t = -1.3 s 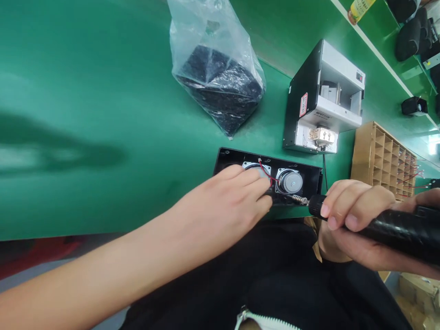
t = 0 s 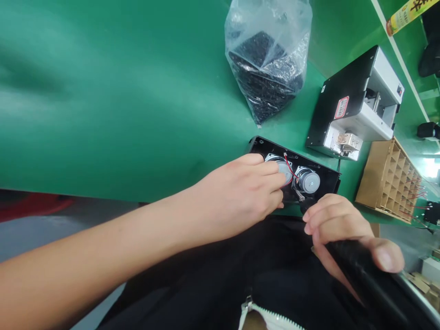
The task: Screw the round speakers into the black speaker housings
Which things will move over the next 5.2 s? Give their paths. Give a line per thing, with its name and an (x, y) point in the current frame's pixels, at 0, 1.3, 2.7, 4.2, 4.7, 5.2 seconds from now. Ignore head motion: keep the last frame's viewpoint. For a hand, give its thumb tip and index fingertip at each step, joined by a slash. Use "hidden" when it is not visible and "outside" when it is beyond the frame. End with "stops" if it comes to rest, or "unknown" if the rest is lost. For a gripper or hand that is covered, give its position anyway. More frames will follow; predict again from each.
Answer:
black electric screwdriver: (368, 273) outside outside hidden hidden (402, 154)
left hand: (286, 191)/(267, 205) (272, 174)/(276, 170) (273, 169)/(271, 166) (279, 176)/(271, 177) (269, 174)/(271, 172) (270, 176)/(272, 171)
right hand: (328, 237)/(324, 251) outside outside unknown

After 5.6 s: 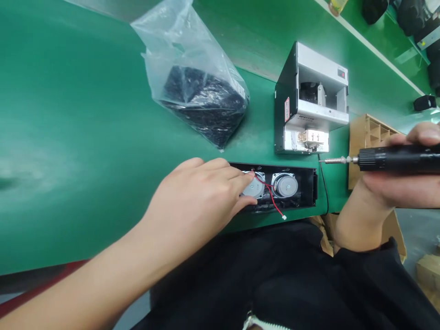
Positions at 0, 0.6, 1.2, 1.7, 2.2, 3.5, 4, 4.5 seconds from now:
black electric screwdriver: (402, 159) (405, 119) (387, 182) (313, 213) (298, 205) (412, 153) (393, 124) hidden
black speaker housing: (267, 188) (266, 189) (268, 187) (271, 185) (267, 186) (257, 192) (289, 185) (293, 185)
left hand: (245, 190)/(248, 185) (245, 191)/(245, 188) (244, 191)/(252, 185) (245, 189)/(246, 192) (244, 186)/(246, 194) (233, 212)/(207, 146) (272, 202)/(265, 164) (269, 202)/(281, 200)

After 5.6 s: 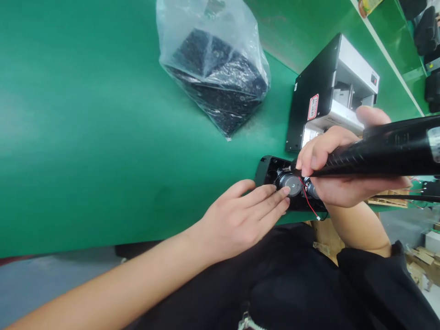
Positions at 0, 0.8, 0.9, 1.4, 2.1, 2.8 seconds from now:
black electric screwdriver: (375, 153) (365, 152) (365, 151) outside (437, 131) hidden
left hand: (283, 205)/(286, 203) (282, 202)/(289, 201) (282, 201)/(289, 201) (270, 200)/(284, 180) (272, 198)/(273, 156) (277, 202)/(275, 154)
right hand: (434, 193)/(360, 110) (340, 204)/(287, 136) (350, 215)/(303, 143) outside outside unknown

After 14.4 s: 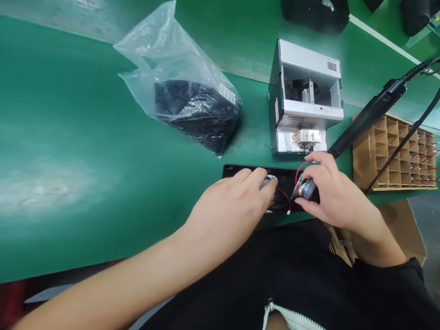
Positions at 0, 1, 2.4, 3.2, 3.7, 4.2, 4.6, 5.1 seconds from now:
round speaker with wire: (307, 187) (303, 183) (291, 186) (290, 187) (291, 186) (292, 187) (292, 187) (295, 186)
left hand: (259, 191)/(267, 188) (295, 183)/(296, 192) (256, 193)/(268, 190) (259, 192)/(261, 186) (254, 186)/(260, 184) (251, 191)/(263, 187) stops
right hand: (299, 197)/(297, 181) (294, 199)/(302, 180) (294, 192)/(284, 184) (295, 195)/(283, 182) (295, 195)/(284, 183) (295, 196)/(283, 183) (295, 195)/(285, 181) (354, 151)/(370, 130)

